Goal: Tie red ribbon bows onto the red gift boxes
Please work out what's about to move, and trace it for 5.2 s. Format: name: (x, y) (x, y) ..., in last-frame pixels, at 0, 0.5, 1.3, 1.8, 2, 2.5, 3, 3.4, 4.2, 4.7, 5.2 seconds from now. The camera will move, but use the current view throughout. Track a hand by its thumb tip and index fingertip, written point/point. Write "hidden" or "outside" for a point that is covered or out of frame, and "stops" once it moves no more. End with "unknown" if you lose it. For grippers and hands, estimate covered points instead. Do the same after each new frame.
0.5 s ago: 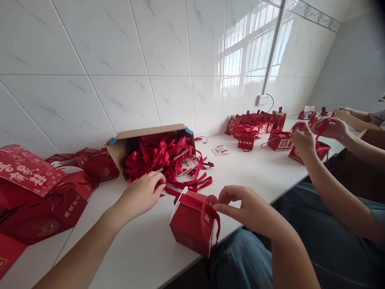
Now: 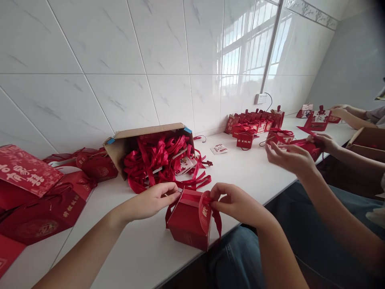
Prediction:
red satin ribbon: (191, 198) (191, 197) (188, 197) (187, 199) (186, 199) (187, 199) (169, 156) (177, 148) (183, 157) (182, 167) (184, 183)
left hand: (182, 192)/(176, 202) (165, 185)/(155, 192) (142, 167)/(142, 182) (128, 158)/(132, 164) (115, 148)/(130, 159) (135, 162)/(141, 153) (167, 154)/(168, 147) (180, 154)/(168, 133) (182, 151)/(179, 153) (177, 144)/(189, 161) (172, 154)/(171, 143)
right hand: (212, 205)/(212, 203) (225, 192)/(240, 210) (253, 174)/(248, 186) (252, 168)/(244, 183) (252, 171)/(247, 180) (245, 168)/(240, 158) (199, 156)/(195, 140) (178, 154)/(181, 152) (189, 150)/(183, 147) (196, 157)/(179, 167) (202, 158)/(188, 157)

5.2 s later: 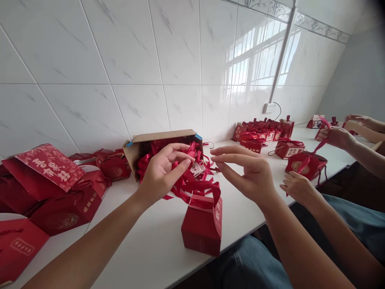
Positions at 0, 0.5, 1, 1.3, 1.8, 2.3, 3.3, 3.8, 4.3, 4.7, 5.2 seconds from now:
red gift box with rounded flaps: (202, 226) (202, 226) (202, 226) (202, 226) (210, 224) (210, 224) (209, 225) (209, 229) stops
red satin ribbon: (202, 185) (201, 188) (202, 180) (210, 190) (212, 212) (212, 211) (211, 212) (217, 201) (209, 203) (206, 202) (211, 197)
left hand: (193, 159)/(190, 148) (186, 164)/(189, 152) (186, 163)/(184, 150) (177, 173)/(170, 157) (160, 204)/(161, 195) (204, 209)/(207, 200) (205, 217)/(193, 206) (213, 198)/(214, 199) (202, 203)/(199, 196) (200, 203)/(199, 206) (212, 180)/(213, 176)
right hand: (220, 164)/(210, 162) (212, 202)/(212, 198) (222, 186)/(224, 190) (273, 196)/(279, 202) (289, 231)/(295, 237) (236, 207)/(238, 210) (236, 207)/(240, 219) (221, 203)/(220, 198) (217, 203)/(211, 205) (213, 199)/(210, 208) (211, 202)/(217, 219)

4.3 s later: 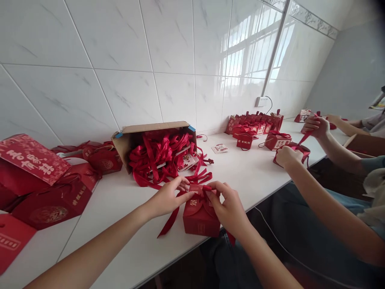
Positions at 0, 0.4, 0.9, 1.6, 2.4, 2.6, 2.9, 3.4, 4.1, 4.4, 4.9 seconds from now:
left hand: (194, 191)/(191, 186) (192, 191)/(192, 193) (204, 169)/(205, 165) (200, 191)/(194, 189) (198, 192)/(197, 190) (196, 191)/(195, 190) (196, 193)/(198, 190) (201, 196)/(198, 186) (201, 195)/(200, 182) (201, 200)/(201, 198) (199, 198)/(202, 198)
right hand: (208, 190)/(202, 193) (205, 187)/(202, 196) (203, 190)/(208, 205) (204, 189)/(210, 191) (202, 196)/(201, 200) (202, 194)/(199, 201) (203, 191)/(201, 202) (204, 191)/(203, 200) (204, 193)/(201, 201) (205, 193)/(200, 197) (211, 197)/(210, 190)

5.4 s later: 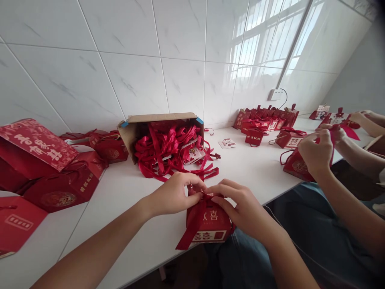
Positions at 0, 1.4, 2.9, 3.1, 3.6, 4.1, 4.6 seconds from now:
red satin ribbon: (204, 199) (202, 207) (200, 209) (205, 203) (212, 197) (214, 196) (216, 197)
left hand: (202, 195)/(210, 195) (215, 198)/(205, 205) (210, 199)/(196, 202) (211, 194)/(197, 195) (214, 202)/(204, 199) (216, 194)/(203, 199) (216, 200)/(211, 199)
right hand: (216, 197)/(203, 195) (219, 205)/(196, 214) (217, 204)/(196, 211) (220, 205)/(198, 214) (220, 189)/(229, 191) (220, 185)/(226, 185) (225, 184)/(232, 183)

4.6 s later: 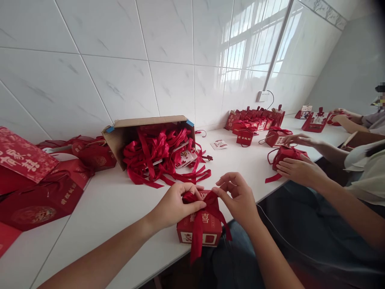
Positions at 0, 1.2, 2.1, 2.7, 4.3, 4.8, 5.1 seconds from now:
red gift box with cord handles: hidden hidden hidden hidden (135, 194) (176, 193) (179, 192)
red satin ribbon: hidden hidden (175, 184) (173, 194) hidden (273, 235) (252, 218)
left hand: (207, 205)/(201, 205) (205, 198)/(192, 201) (179, 175)/(179, 175) (190, 210)/(197, 214) (137, 211)/(90, 170) (164, 198)/(151, 166) (172, 195)/(175, 162)
right hand: (215, 188)/(222, 186) (216, 180)/(217, 187) (204, 202)/(204, 179) (206, 212)/(190, 192) unknown

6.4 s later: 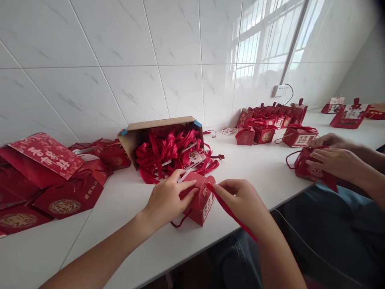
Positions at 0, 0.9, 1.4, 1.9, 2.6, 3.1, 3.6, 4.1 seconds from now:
red gift box with cord handles: (198, 199) (200, 203) (200, 206) (200, 207) (199, 205) (193, 194) (204, 216) (204, 219)
red satin ribbon: (224, 204) (226, 203) (219, 200) (212, 195) (227, 202) (175, 212) (201, 185) (200, 186)
left hand: (195, 189)/(196, 183) (196, 193)/(199, 186) (197, 195)/(201, 189) (193, 188)/(202, 189) (184, 181)/(182, 171) (184, 185)/(186, 170) (191, 193)/(204, 195) (192, 199)/(207, 202)
right hand: (213, 185)/(215, 199) (215, 182)/(219, 203) (213, 184)/(222, 206) (211, 185)/(220, 205) (234, 175)/(227, 181) (207, 215)/(200, 231) (206, 181)/(203, 195) (205, 186)/(201, 199)

